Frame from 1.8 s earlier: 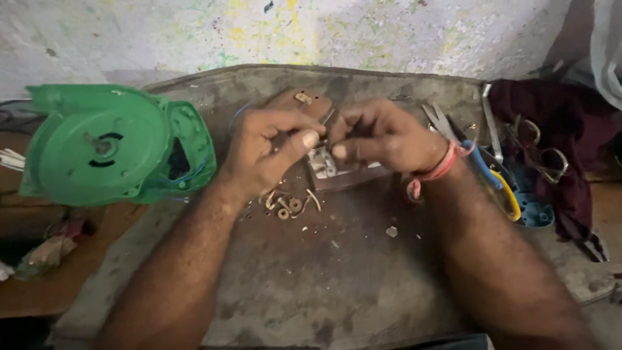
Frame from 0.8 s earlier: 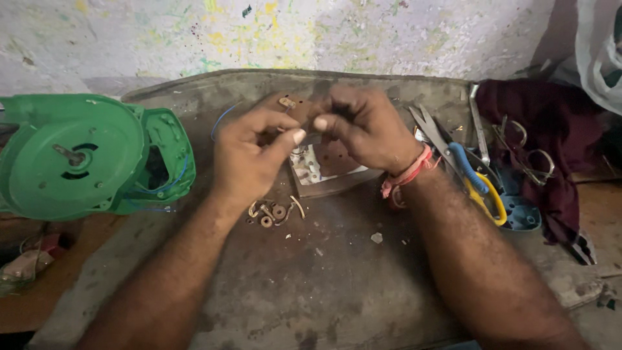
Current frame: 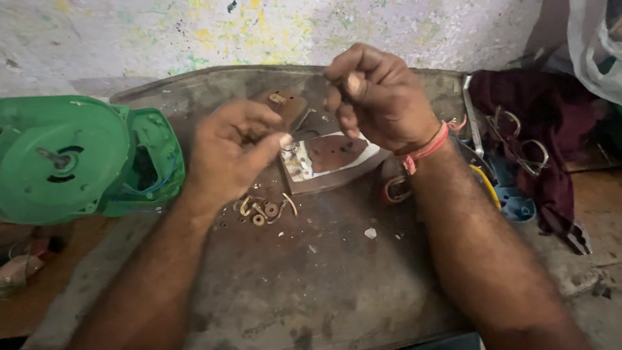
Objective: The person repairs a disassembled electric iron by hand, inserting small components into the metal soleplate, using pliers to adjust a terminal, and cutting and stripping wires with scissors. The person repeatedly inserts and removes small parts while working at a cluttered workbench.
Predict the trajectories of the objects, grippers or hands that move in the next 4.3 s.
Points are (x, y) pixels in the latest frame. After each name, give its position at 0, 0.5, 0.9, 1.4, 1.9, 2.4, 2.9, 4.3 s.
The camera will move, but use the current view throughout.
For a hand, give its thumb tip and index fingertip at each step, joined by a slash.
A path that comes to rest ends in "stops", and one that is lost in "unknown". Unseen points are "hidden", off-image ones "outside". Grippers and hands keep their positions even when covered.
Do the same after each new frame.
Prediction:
short blue wire: hidden hidden hidden (243, 127) (311, 93) (307, 97) (270, 144) (294, 172)
small metal terminal strip: (340, 86) (337, 94) (332, 100) (327, 106) hidden hidden hidden (323, 208)
curved dark wire scrap: (326, 176) (347, 209) stops
left hand: (287, 139)/(283, 125) (256, 115)/(252, 93) (240, 132)/(230, 105) (228, 104)/(221, 91) (305, 165)/(317, 138) (282, 137)/(277, 117) (269, 122)/(271, 119) (305, 146)/(306, 144)
right hand: (350, 80)/(333, 74) (351, 83)/(342, 78) (342, 93)/(332, 91) (334, 94)/(324, 97) (306, 100)/(306, 119) (295, 121)/(286, 122) (267, 177)/(265, 166) (428, 155)/(443, 142)

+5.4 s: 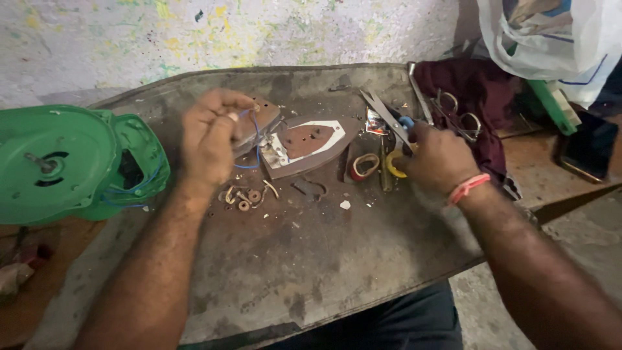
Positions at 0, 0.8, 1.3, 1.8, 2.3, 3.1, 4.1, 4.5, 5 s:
yellow-handled scissors: (401, 136) (391, 124) (338, 86) (324, 94) (312, 95) (315, 97) (321, 91) (321, 92) (317, 100)
short blue wire: (258, 141) (256, 110) (248, 55) (261, 56) (260, 61) (269, 70) (268, 69) (266, 74) (264, 73)
left hand: (233, 113)/(250, 106) (259, 115)/(260, 108) (247, 52)/(249, 50) (257, 60)/(258, 59) (259, 66)/(260, 68) (266, 76)/(269, 74) (265, 85)/(265, 80) (259, 81)/(264, 76) (259, 78)/(265, 72)
right hand: (398, 155)/(414, 138) (423, 176)/(393, 121) (345, 145)/(344, 86) (351, 157)/(337, 112) (345, 157)/(335, 110) (349, 159)/(334, 115) (352, 146)/(337, 100) (350, 145)/(336, 103) (342, 164)/(332, 111)

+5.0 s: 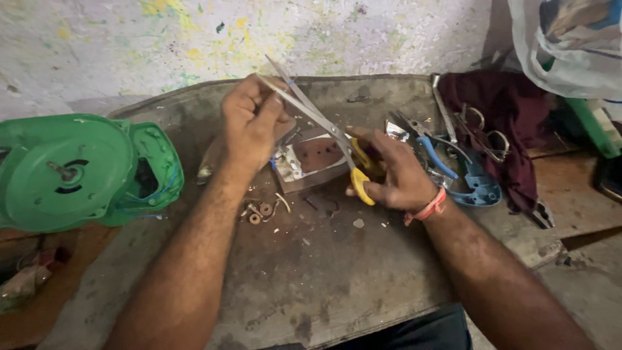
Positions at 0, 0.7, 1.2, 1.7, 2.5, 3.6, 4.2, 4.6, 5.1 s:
yellow-handled scissors: (340, 138) (341, 139) (345, 138) (343, 141) (344, 140) (400, 124) (419, 126) (411, 144) (429, 151)
short blue wire: (284, 91) (276, 99) (281, 103) (274, 112) (275, 113) (270, 108) (273, 98) (285, 106) (287, 110)
left hand: (278, 97)/(285, 91) (284, 98)/(290, 96) (303, 105)/(291, 98) (306, 107)/(283, 110) (308, 102)/(283, 114) (308, 101)/(275, 108) (280, 96)/(280, 88) (292, 103)/(298, 98) (295, 114)/(296, 103)
right hand: (358, 186)/(351, 132) (364, 185)/(347, 142) (362, 182)/(351, 141) (368, 186)/(354, 148) (369, 182)/(357, 146) (387, 141)/(394, 113) (419, 156)/(436, 137) (417, 171)/(418, 163) (320, 122)/(314, 86)

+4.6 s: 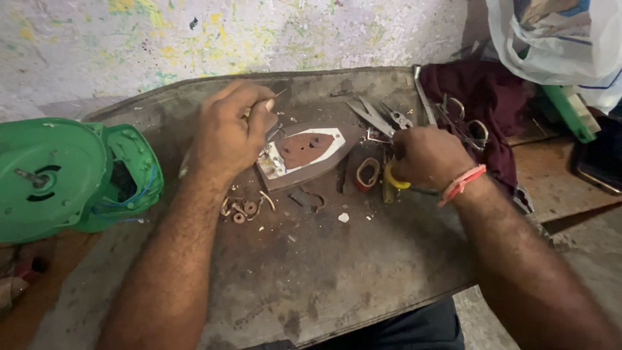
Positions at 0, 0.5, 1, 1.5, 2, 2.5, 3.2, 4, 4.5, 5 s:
short blue wire: (260, 103) (262, 108) (262, 108) (266, 113) (265, 121) (260, 119) (269, 125) (246, 92) (265, 100) (277, 114)
small metal terminal strip: (295, 199) (295, 199) (295, 199) (295, 199) (295, 199) (295, 199) (295, 199) (295, 200) (296, 168) (290, 118)
left hand: (267, 100)/(273, 94) (270, 111)/(271, 100) (271, 107)/(269, 110) (280, 117)/(280, 113) (286, 120)/(282, 121) (281, 116)/(278, 118) (287, 122)/(282, 118) (250, 94)/(248, 94) (264, 100)/(268, 92) (281, 115)/(279, 106)
right hand: (399, 163)/(401, 156) (296, 118)/(287, 82) (299, 110)/(291, 100) (303, 105)/(307, 112) (308, 99)/(314, 125) (294, 122)/(294, 106) (303, 108)/(313, 104) (299, 209)/(299, 194) (298, 180)/(296, 176) (300, 118)/(316, 110)

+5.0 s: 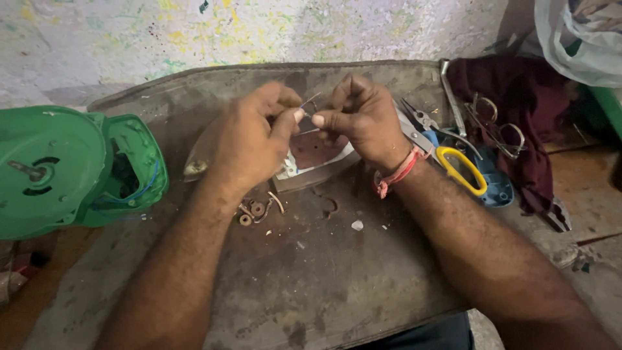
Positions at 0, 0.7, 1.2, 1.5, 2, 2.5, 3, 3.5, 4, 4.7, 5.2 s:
short blue wire: (294, 111) (298, 117) (300, 120) (299, 120) (297, 121) (293, 120) (281, 123) (283, 121) (284, 118) (307, 120) (314, 123)
small metal terminal strip: (308, 116) (312, 118) (313, 119) (313, 119) (313, 117) (314, 118) (317, 115) (316, 117) (312, 118) (316, 123) (321, 123)
left hand: (298, 112)/(297, 102) (305, 118)/(314, 86) (303, 121)/(321, 103) (308, 122)/(324, 103) (307, 124)/(321, 98) (304, 124)/(312, 101) (305, 115)/(311, 102) (306, 116)/(307, 111) (301, 116)/(302, 108) (301, 117)/(306, 112) (311, 124)/(313, 119)
right hand: (318, 116)/(336, 108) (318, 120)/(339, 110) (318, 118)/(341, 111) (319, 121)/(344, 113) (320, 120)/(343, 113) (323, 125)/(346, 116) (325, 122)/(346, 115) (323, 123)/(338, 114) (316, 126)/(319, 111) (318, 131)/(323, 122) (327, 126)/(326, 123)

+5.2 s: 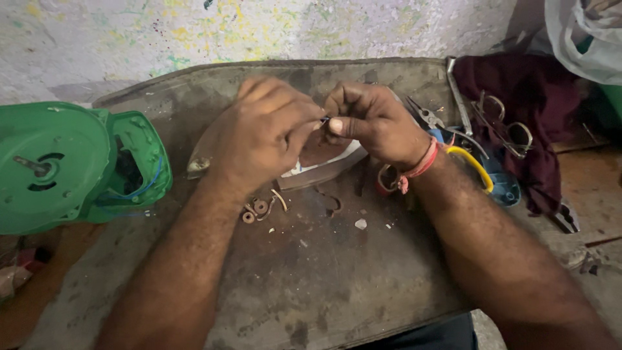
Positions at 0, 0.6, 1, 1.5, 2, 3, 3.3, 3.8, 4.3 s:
short blue wire: (319, 121) (307, 118) (299, 116) (288, 114) hidden hidden (292, 117) (291, 120) (254, 134)
small metal terminal strip: (326, 121) (323, 118) (319, 117) (315, 118) (316, 119) (318, 117) (316, 113) (314, 113) (239, 60)
left hand: (315, 121)/(317, 116) (312, 115)/(315, 109) (314, 114)/(307, 112) (308, 115)/(303, 114) (308, 121)/(305, 116) (308, 115)/(303, 109) (310, 111)/(305, 110) (311, 112)/(304, 110) (230, 65)/(234, 59)
right hand: (332, 124)/(330, 120) (329, 123)/(325, 110) (322, 124)/(329, 113) (320, 125)/(322, 99) (324, 121)/(320, 100) (323, 122)/(318, 113) (322, 121)/(321, 109) (321, 123)/(321, 112) (325, 117)/(324, 73)

